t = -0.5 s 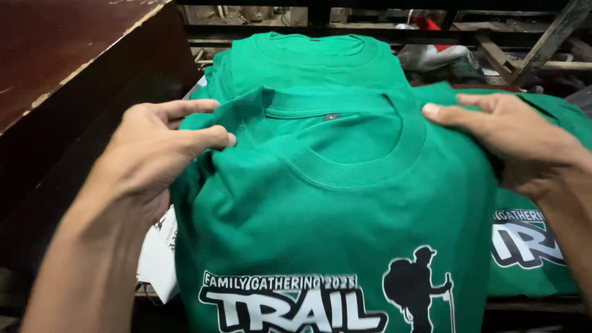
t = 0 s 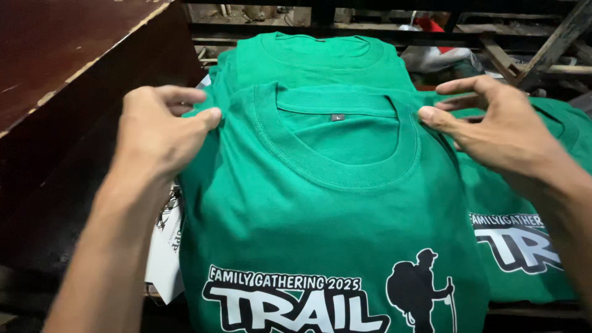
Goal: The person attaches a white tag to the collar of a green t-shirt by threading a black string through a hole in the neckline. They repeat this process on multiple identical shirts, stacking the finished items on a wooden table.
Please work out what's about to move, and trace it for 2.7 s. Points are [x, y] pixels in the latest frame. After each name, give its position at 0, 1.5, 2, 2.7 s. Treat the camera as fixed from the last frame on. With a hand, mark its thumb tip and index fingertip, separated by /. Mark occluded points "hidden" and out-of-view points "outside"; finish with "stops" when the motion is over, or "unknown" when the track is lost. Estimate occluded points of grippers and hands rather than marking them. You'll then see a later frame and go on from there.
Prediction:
left hand: [218, 113]/[208, 100] [235, 89]/[223, 93] [228, 106]/[187, 73] [274, 115]/[242, 96]
right hand: [421, 114]/[434, 94] [446, 118]/[443, 113] [444, 116]/[436, 104] [411, 115]/[414, 107]

